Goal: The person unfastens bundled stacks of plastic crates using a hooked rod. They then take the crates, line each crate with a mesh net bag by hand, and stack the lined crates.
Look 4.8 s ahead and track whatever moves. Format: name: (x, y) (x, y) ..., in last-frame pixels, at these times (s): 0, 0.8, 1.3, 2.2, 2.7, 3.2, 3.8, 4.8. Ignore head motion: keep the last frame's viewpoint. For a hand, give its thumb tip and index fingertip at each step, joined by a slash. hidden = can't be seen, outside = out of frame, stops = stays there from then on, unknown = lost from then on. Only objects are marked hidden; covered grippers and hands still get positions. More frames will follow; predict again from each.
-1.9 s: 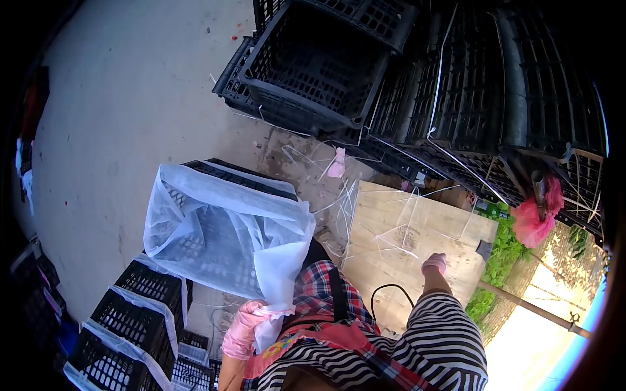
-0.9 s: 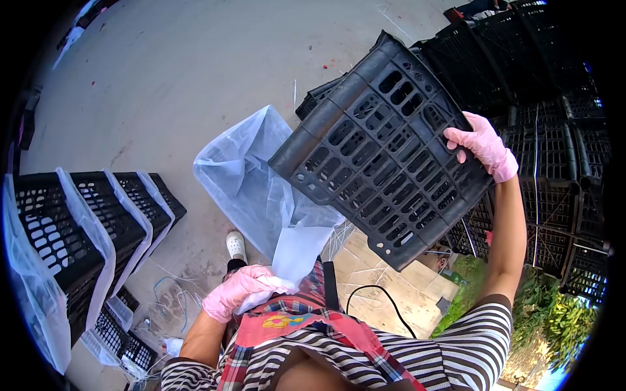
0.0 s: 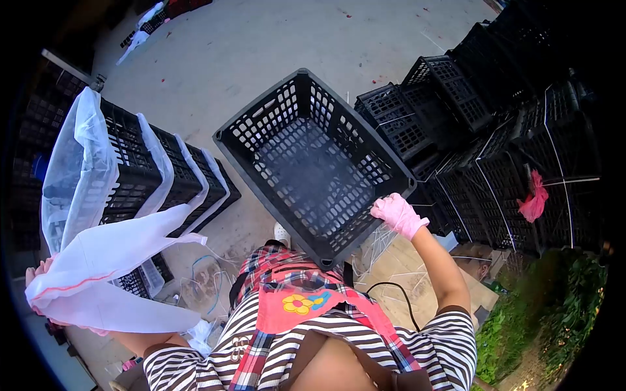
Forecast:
black plastic crate: (313, 166) (317, 166) (322, 150) (319, 146) (319, 153) stops
white mesh net bag: (108, 269) (216, 189) (237, 167) (234, 152) (219, 141) (111, 113) (140, 70) (337, 108)
left hand: (72, 290)/(71, 271) (228, 129)/(221, 133) (242, 107)/(235, 114) (242, 98)/(236, 105) (220, 104)/(214, 108) (76, 30)/(87, 28) unknown
right hand: (387, 217)/(375, 211) (363, 223)/(378, 210) (376, 206)/(390, 191) (368, 201)/(384, 188) (369, 181)/(401, 182) (171, 140)/(175, 123) (255, 113)/(254, 80) (487, 61)/(484, 66)

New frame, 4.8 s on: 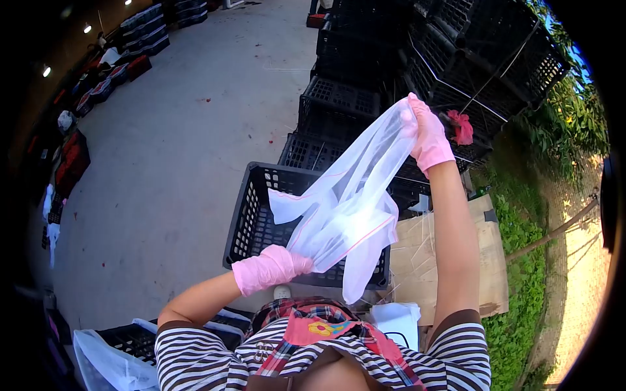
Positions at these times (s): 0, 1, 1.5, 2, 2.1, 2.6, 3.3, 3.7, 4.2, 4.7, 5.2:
white mesh net bag: (347, 205) (315, 231) (311, 240) (317, 209) (316, 219) (312, 221) (310, 233) (308, 237) (300, 232) (200, 209) (198, 227)
left hand: (305, 269)/(304, 268) (203, 188)/(204, 184) (224, 204)/(224, 203) (249, 146)/(251, 153) (249, 159)/(250, 165) (220, 224)/(221, 222) (218, 259)/(221, 255) (223, 249)/(219, 246) (233, 229)/(229, 219) (166, 229)/(154, 218) (240, 189)/(230, 187)
right hand: (410, 96)/(408, 99) (434, 207)/(434, 199) (410, 223)/(408, 219) (403, 178)/(403, 180) (397, 185)/(398, 188) (399, 253)/(396, 253) (386, 284)/(379, 282) (378, 287)/(375, 282) (368, 243)/(376, 236) (256, 188)/(253, 185) (325, 121)/(327, 114)

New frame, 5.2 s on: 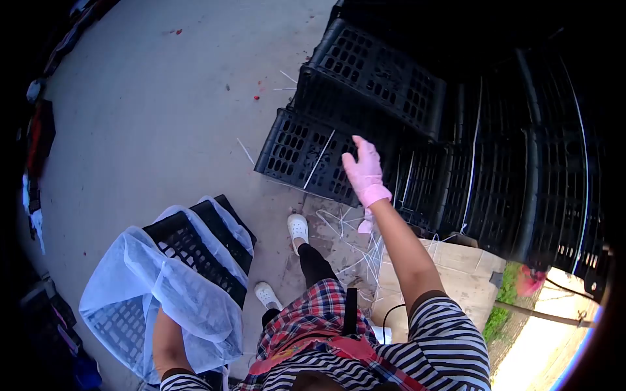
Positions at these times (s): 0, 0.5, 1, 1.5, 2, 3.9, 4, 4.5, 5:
black plastic crate: (372, 86) (371, 114) (420, 89) hidden (115, 346) (63, 303) stops
white mesh net bag: (156, 303) (167, 305) (159, 293) (138, 327) stops
white mesh net bag: hidden hidden hidden hidden hidden (354, 370) (354, 370) (352, 353) (380, 389)
left hand: (193, 268)/(179, 253) (207, 268)/(196, 256) (195, 320)/(186, 309) unknown
right hand: (343, 158)/(351, 139) (397, 102)/(396, 90) unknown

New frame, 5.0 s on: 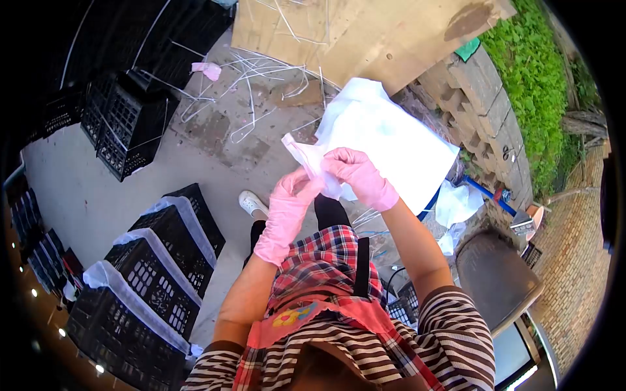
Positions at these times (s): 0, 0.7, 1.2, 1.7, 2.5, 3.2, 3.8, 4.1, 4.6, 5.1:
white mesh net bag: (337, 147) (122, 368) (102, 340) outside (117, 383) (113, 374) (124, 386) outside outside outside
left hand: (312, 187)/(308, 173) (89, 341)/(70, 333) unknown
right hand: (329, 159)/(327, 161) (98, 372)/(78, 362) unknown

